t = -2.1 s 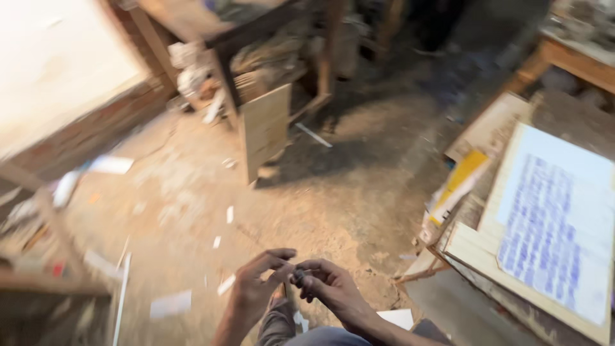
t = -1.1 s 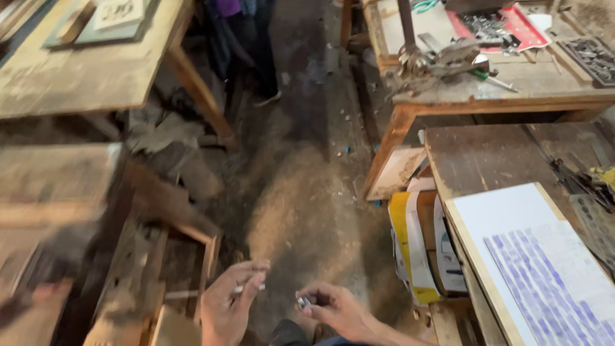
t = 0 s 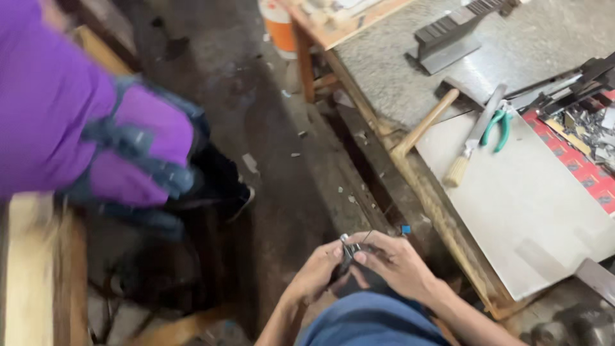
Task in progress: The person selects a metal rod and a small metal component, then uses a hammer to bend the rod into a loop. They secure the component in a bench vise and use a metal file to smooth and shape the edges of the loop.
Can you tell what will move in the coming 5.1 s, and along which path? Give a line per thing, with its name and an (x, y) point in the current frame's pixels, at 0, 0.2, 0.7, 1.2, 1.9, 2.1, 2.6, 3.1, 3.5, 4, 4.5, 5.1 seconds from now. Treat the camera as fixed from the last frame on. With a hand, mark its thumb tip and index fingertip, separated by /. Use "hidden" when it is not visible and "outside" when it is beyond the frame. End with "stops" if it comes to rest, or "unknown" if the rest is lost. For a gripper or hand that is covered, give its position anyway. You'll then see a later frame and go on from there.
small metal hand vise with thin wire: (347, 254) (352, 160) (357, 28) (400, 1) (399, 4) (398, 5) (388, 21) (388, 24) (389, 25) (409, 3) outside outside
wooden-handled hammer: (430, 118) (430, 118) (430, 118) (453, 92) (471, 22) (474, 20) (481, 27) (480, 26) (471, 28) stops
left hand: (343, 242)/(363, 252) (348, 159)/(362, 163) (360, 33)/(363, 26) (396, 7)/outside (390, 9)/outside (389, 10)/outside (383, 15)/(377, 25) (384, 17)/(379, 30) (383, 16)/(386, 32) (398, 4)/outside outside outside
right hand: (361, 257)/(352, 245) (364, 164)/(358, 150) (426, 101)/(447, 85) (445, 79)/(463, 84) (459, 20)/(483, 1) (459, 19)/outside (466, 26)/(494, 8) (461, 24)/(489, 8) (457, 26)/(480, 8) (458, 28)/(483, 13) stops

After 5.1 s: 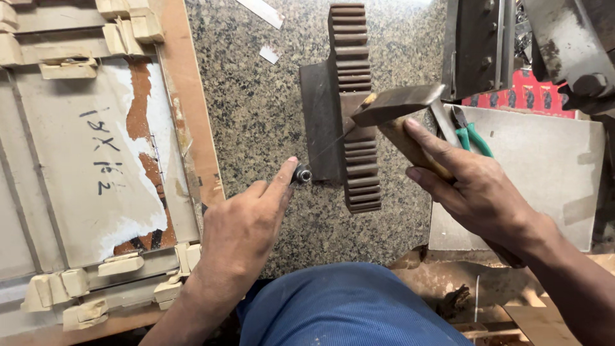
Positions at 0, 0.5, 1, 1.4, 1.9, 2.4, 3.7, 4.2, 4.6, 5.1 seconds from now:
small metal hand vise with thin wire: (301, 176) (311, 171) (325, 157) (329, 154) (334, 148) (313, 160) (298, 168) (313, 158) (322, 150) (331, 147)
wooden-handled hammer: (426, 158) (419, 160) (421, 160) (424, 161) (414, 165) (440, 156) (424, 167) (425, 166) (420, 164) (418, 171)
left hand: (289, 198)/(292, 159) (298, 187)/(302, 151) (312, 177)/(314, 141) (318, 171)/(320, 136) (324, 164)/(325, 132) (306, 176)/(302, 143) (288, 189)/(290, 158) (302, 176)/(304, 147) (313, 165)/(315, 136) (320, 163)/(323, 130)
right hand: (412, 179)/(410, 122) (411, 178)/(407, 120) (411, 182)/(407, 125) (411, 183)/(408, 126) (407, 187)/(398, 128) (428, 176)/(431, 116) (413, 183)/(412, 132) (414, 184)/(411, 132) (414, 186)/(409, 134) (410, 190)/(404, 139)

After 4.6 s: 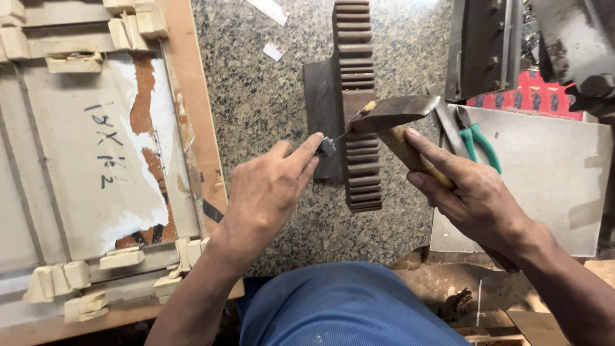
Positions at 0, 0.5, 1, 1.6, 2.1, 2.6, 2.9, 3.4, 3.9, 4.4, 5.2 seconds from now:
small metal hand vise with thin wire: (325, 148) (333, 145) (291, 185) (294, 183) (302, 177) (315, 162) (321, 157) (334, 143) (320, 161) (352, 228) (345, 244)
wooden-handled hammer: (423, 163) (421, 170) (448, 157) (433, 165) (423, 168) (420, 165) (419, 165) (417, 167) (445, 195) (403, 210) (403, 210)
left hand: (315, 163)/(318, 134) (323, 160)/(326, 128) (280, 192)/(289, 175) (282, 190)/(292, 176) (289, 185)/(300, 172) (303, 171)/(315, 162) (310, 162)/(323, 157) (323, 150)/(336, 146) (318, 166)/(326, 142) (346, 241)/(354, 209) (338, 245)/(345, 216)
right hand: (416, 185)/(413, 133) (413, 189)/(407, 138) (442, 174)/(440, 120) (421, 184)/(418, 132) (418, 189)/(412, 136) (416, 188)/(410, 134) (415, 189)/(408, 136) (407, 190)/(403, 136) (435, 194)/(435, 161) (385, 225)/(379, 208) (441, 186)/(436, 182)

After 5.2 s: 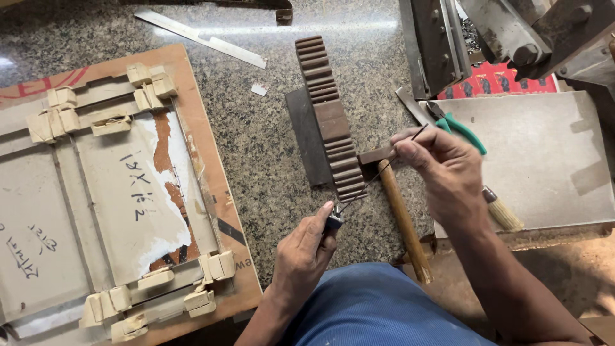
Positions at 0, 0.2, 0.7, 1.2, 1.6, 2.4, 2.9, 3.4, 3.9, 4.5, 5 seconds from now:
small metal hand vise with thin wire: (332, 223) (328, 212) (254, 237) (278, 207) (287, 165) (292, 159) (293, 159) (294, 159) (289, 164) (286, 166) (283, 171)
wooden-handled hammer: (396, 202) (396, 202) (396, 202) (391, 196) (424, 188) (393, 185) (394, 187) (394, 188) (402, 189) (407, 186) (395, 186)
grooved steel anvil block: (325, 121) (325, 121) (315, 124) (282, 123) stops
left hand: (332, 230)/(329, 200) (326, 225)/(320, 196) (264, 244)/(246, 225) (288, 212)/(272, 190) (292, 179)/(278, 154) (289, 175)/(281, 149) (289, 174)/(281, 149) (286, 174)/(280, 148) (282, 178)/(275, 154) (275, 183)/(272, 156) (275, 186)/(270, 159)
right hand: (399, 156)/(396, 155) (352, 194)/(347, 192) (313, 153)/(325, 98) (367, 178)/(371, 145) (417, 198)/(417, 172) (404, 210)/(391, 172) (403, 212)/(392, 174) (404, 213)/(394, 177) (405, 212)/(396, 176) (410, 211)/(402, 174) (406, 212)/(397, 177)

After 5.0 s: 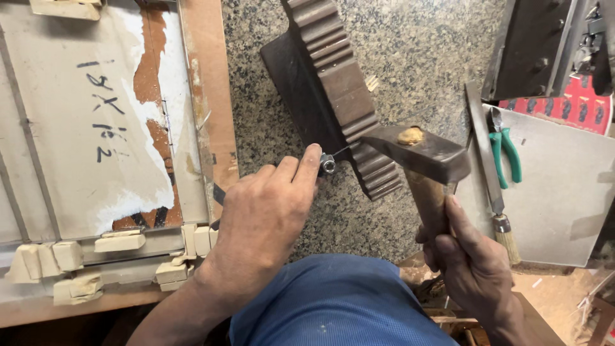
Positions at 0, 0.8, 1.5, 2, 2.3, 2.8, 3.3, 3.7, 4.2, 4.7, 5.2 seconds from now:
small metal hand vise with thin wire: (325, 165) (319, 169) (308, 175) (302, 179) (300, 181) (297, 181) (287, 187) (283, 178) (285, 179) (287, 178) (297, 174)
wooden-handled hammer: (430, 204) (431, 208) (431, 204) (450, 211) (455, 211) (440, 197) (455, 205) (438, 200) (454, 212) (431, 206) (453, 219)
left hand: (309, 182)/(312, 145) (303, 191)/(303, 151) (298, 197)/(296, 154) (292, 201)/(290, 158) (290, 204)/(289, 158) (290, 207)/(286, 160) (257, 207)/(276, 161) (244, 202)/(279, 157) (244, 204)/(279, 158) (247, 204)/(279, 157) (254, 201)/(288, 152)
right hand: (445, 248)/(454, 210) (446, 248)/(455, 209) (446, 244)/(455, 205) (450, 240)/(457, 201) (460, 247)/(472, 207) (451, 239)/(463, 199) (461, 244)/(476, 203) (453, 238)/(463, 199) (452, 241)/(460, 201) (443, 241)/(447, 205) (454, 254)/(470, 217)

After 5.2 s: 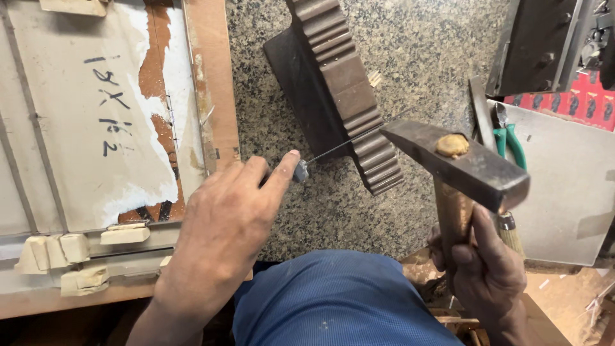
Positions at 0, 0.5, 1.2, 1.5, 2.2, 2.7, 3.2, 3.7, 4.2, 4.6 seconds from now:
small metal hand vise with thin wire: (299, 171) (301, 172) (311, 165) (311, 167) (320, 159) (333, 156) (332, 153) (341, 149) (335, 149) (336, 197)
wooden-handled hammer: (455, 216) (431, 207) (430, 208) (430, 210) (429, 206) (438, 216) (428, 208) (435, 217) (426, 209) (436, 174)
left hand: (257, 198)/(290, 149) (262, 194)/(292, 147) (271, 191)/(303, 143) (275, 192)/(305, 142) (288, 183)/(313, 137) (293, 175)/(321, 132) (295, 173)/(320, 129) (303, 168)/(329, 125) (303, 166)/(327, 124) (347, 210)/(346, 171)
right hand: (457, 252)/(473, 214) (443, 244)/(455, 205) (439, 247)/(452, 210) (441, 248)/(455, 210) (442, 248)/(455, 210) (441, 249)/(456, 211) (438, 245)/(452, 207) (436, 251)/(450, 213) (437, 247)/(452, 208) (438, 195)/(456, 171)

